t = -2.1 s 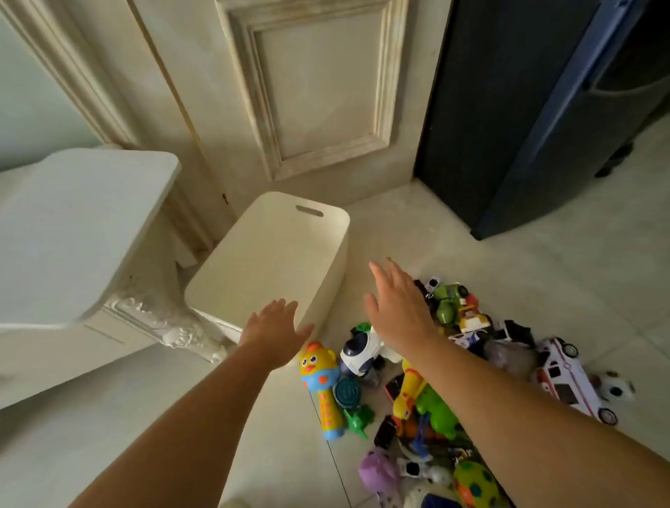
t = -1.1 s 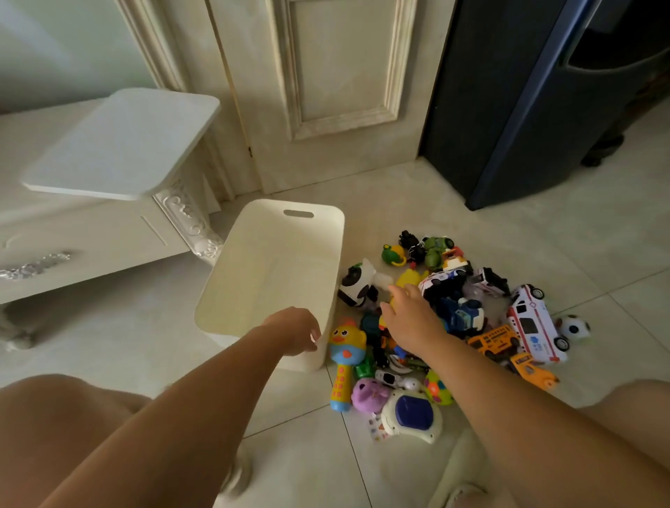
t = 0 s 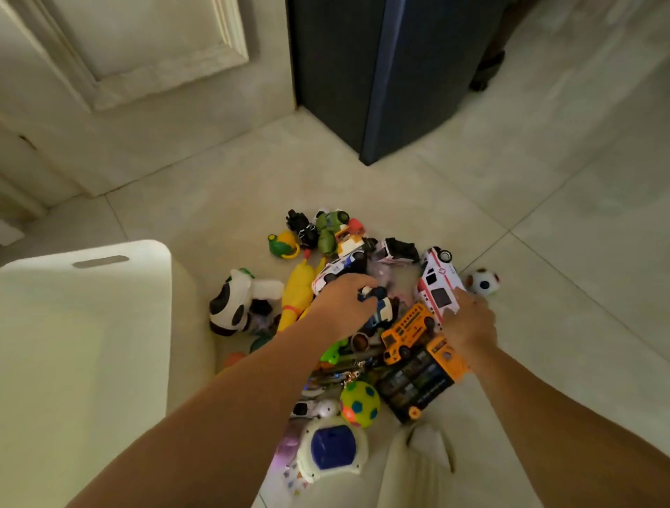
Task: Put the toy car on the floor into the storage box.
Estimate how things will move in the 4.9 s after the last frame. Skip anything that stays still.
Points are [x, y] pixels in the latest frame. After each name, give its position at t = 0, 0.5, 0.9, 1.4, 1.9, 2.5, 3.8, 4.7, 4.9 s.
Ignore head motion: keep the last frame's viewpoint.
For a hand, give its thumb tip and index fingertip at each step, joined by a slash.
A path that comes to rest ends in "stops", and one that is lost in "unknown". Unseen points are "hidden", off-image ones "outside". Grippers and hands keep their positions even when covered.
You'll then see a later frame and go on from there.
large white and red toy ambulance: [442, 285] [442, 277] [432, 237] [150, 253] [108, 332] [150, 310] [137, 314] stops
orange and black toy truck: [421, 377] [421, 377] [421, 377] hidden hidden hidden [426, 374] [345, 354] [320, 345]
left hand: [376, 293]/[381, 281] [384, 288]/[393, 273] [369, 279]/[367, 256] [124, 299]/[148, 261] [101, 326]/[114, 322] [160, 305]/[161, 309] [384, 357]/[388, 339] [364, 373]/[355, 357] [338, 357]/[332, 341]
right hand: [448, 306]/[457, 287] [433, 307]/[465, 269] [423, 263]/[451, 231] [132, 306]/[133, 237] [130, 284]/[149, 254] [151, 314]/[164, 274] [430, 375]/[435, 372] [412, 331]/[432, 327] [392, 337]/[418, 323]

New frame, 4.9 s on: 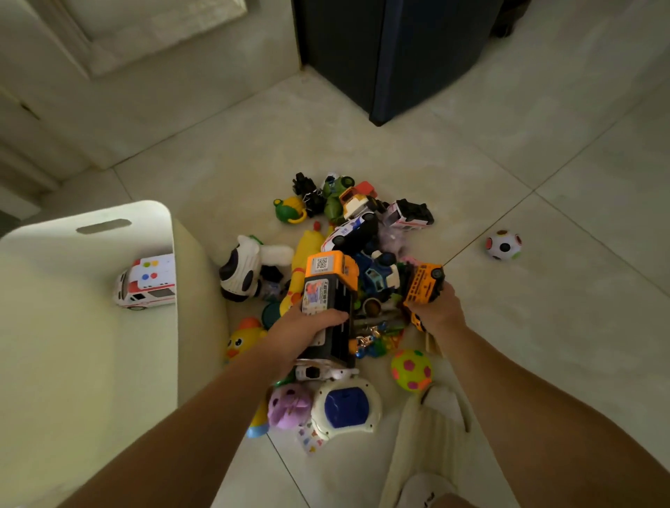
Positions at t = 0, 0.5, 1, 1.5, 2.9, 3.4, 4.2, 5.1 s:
orange and black toy truck: [328, 306] [321, 307] [300, 301] [279, 292] [106, 350] [112, 347] [113, 363] [113, 363]
orange toy school bus: [424, 290] [425, 283] [425, 275] [442, 297] [145, 362] [148, 360] [165, 330] [161, 335]
blue toy truck: [378, 272] [382, 273] [382, 268] [397, 284] [131, 309] [155, 318] [189, 318] [185, 319]
left hand: [347, 318]/[341, 303] [339, 320]/[333, 304] [321, 319]/[317, 298] [299, 307]/[296, 288] [114, 348]/[102, 349] [106, 354]/[85, 341] [156, 361]/[162, 361] [241, 241]/[252, 233]
right hand: [405, 301]/[432, 287] [375, 286]/[409, 252] [371, 286]/[400, 277] [387, 307]/[408, 306] [112, 320]/[113, 335] [142, 329]/[160, 331] [180, 355]/[189, 353] [332, 239]/[348, 229]

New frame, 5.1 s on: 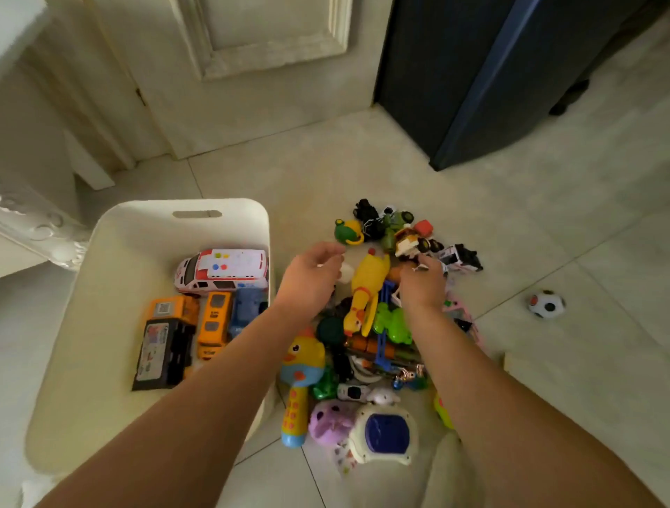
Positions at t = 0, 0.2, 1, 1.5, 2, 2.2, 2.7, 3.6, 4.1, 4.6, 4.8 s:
white toy police car: [419, 269] [419, 283] [349, 269] [345, 262] [346, 231] [353, 240] [357, 234] [7, 264] [52, 293] [118, 312] [126, 325]
yellow and cream toy construction vehicle: [412, 242] [412, 242] [412, 242] [406, 242] [364, 268] [369, 275] [368, 267] [34, 347] [53, 366] [144, 371] [212, 369]
small pale pink toy van: [459, 259] [459, 259] [459, 259] [459, 259] [459, 259] [459, 259] [458, 256] [193, 318] [172, 412] [184, 417] [184, 417]
left hand: [340, 256]/[351, 251] [365, 268]/[374, 263] [360, 263]/[360, 262] [352, 254]/[354, 258] [340, 223]/[370, 236] [352, 229]/[375, 244] [354, 225]/[373, 238] outside/[57, 278] [4, 301]/[78, 301] [89, 315]/[147, 317] [102, 325]/[147, 330]
right hand: [406, 269]/[419, 263] [405, 288]/[431, 284] [388, 260]/[381, 264] [393, 252]/[403, 228] [362, 255]/[368, 247] [417, 224]/[415, 223] [452, 261]/[450, 251] [180, 316]/[198, 313] [177, 410]/[194, 405] [139, 329]/[133, 339] [197, 356]/[201, 347]

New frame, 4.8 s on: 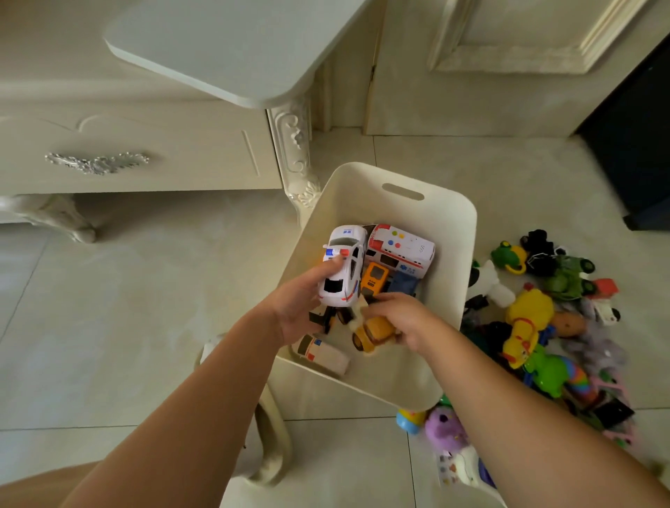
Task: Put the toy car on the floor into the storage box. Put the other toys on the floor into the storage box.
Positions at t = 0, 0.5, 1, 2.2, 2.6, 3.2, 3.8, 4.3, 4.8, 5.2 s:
white toy police car: [342, 265] [334, 260] [334, 268] [380, 294] [386, 321] [392, 356] stops
yellow and cream toy construction vehicle: [373, 330] [360, 351] [353, 331] hidden [359, 324] [363, 330] hidden hidden hidden hidden
green toy truck: [567, 279] [567, 279] [567, 279] [567, 279] [567, 279] [567, 279] [567, 279] [570, 274] [579, 270] [531, 265]
left hand: [348, 259]/[352, 276] [341, 259]/[341, 272] [339, 266]/[338, 280] [388, 312]/[377, 307] [352, 317]/[354, 308] [375, 300]/[380, 295] [522, 288]/[541, 291] [542, 263]/[551, 264] [537, 260]/[534, 257] [557, 263]/[541, 258]
right hand: [365, 313]/[364, 307] [356, 351]/[367, 349] [368, 318]/[367, 325] [373, 281]/[390, 274] unknown

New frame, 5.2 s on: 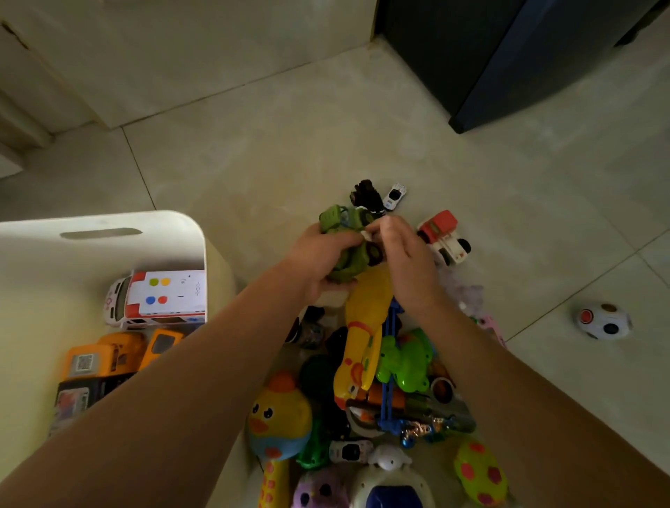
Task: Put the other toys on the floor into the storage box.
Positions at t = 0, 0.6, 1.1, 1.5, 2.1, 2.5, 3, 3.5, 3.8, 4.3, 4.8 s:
green toy truck: [349, 242] [332, 228] [52, 276] outside outside [92, 500] outside outside outside outside outside
red and white toy truck: [444, 237] [443, 230] [218, 170] [33, 498] outside outside outside outside [73, 489] [101, 468] [97, 466]
left hand: [365, 237]/[353, 231] [342, 224]/[333, 213] [52, 282]/[93, 253] outside/[0, 458] outside/[64, 471] outside/[106, 450] outside/[98, 447] outside/[27, 485] outside/[90, 498] [149, 506]/[136, 493] [129, 489]/[117, 475]
right hand: [390, 218]/[378, 223] [442, 231]/[459, 221] [250, 156]/[241, 120] [25, 486]/[35, 413] outside/[141, 482] outside/[133, 504] outside/[143, 498] outside/[122, 496] [66, 480]/[94, 430] [87, 467]/[121, 402] [88, 447]/[119, 402]

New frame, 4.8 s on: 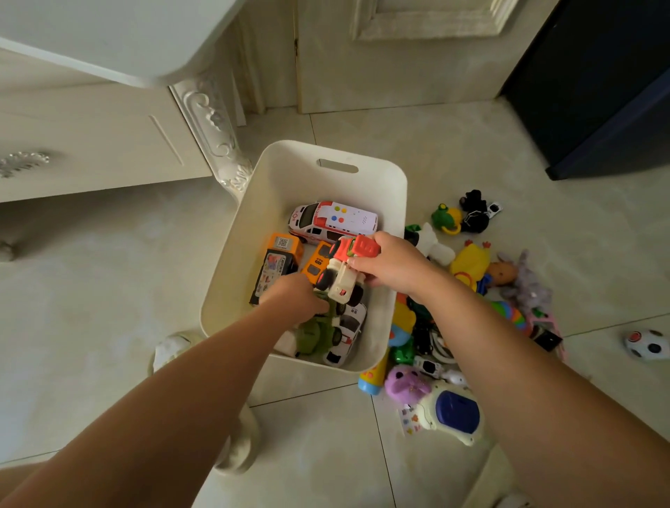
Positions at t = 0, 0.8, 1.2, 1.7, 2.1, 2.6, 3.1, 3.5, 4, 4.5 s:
green toy truck: [314, 333] [328, 344] stops
red and white toy truck: [348, 268] [336, 273] [266, 319] [267, 329] [274, 324] stops
yellow rubber chicken: [470, 265] [470, 265] [470, 265] [470, 265] [470, 265] [470, 265] [480, 266] [483, 273] [464, 266] [461, 252]
green frog toy with blue stick: [488, 315] [488, 315] [488, 315] [488, 315] [488, 315] [488, 315] [475, 323] [464, 329] [450, 338] [462, 310]
left hand: [325, 307]/[314, 301] [277, 263]/[285, 268] [273, 252]/[279, 249] [270, 284]/[275, 281] [297, 265]/[305, 263] [449, 275]/[460, 269] [437, 280]/[436, 277] [447, 287]/[441, 292] [472, 286]/[450, 286] [468, 280]/[456, 267]
right hand: [347, 257]/[355, 246] [326, 265]/[334, 264] [293, 314]/[298, 319] [278, 330]/[280, 306] [308, 268]/[309, 255] [507, 273]/[495, 267] [446, 277]/[483, 281] [467, 301]/[476, 290] [462, 301]/[456, 292] [488, 278]/[487, 265]

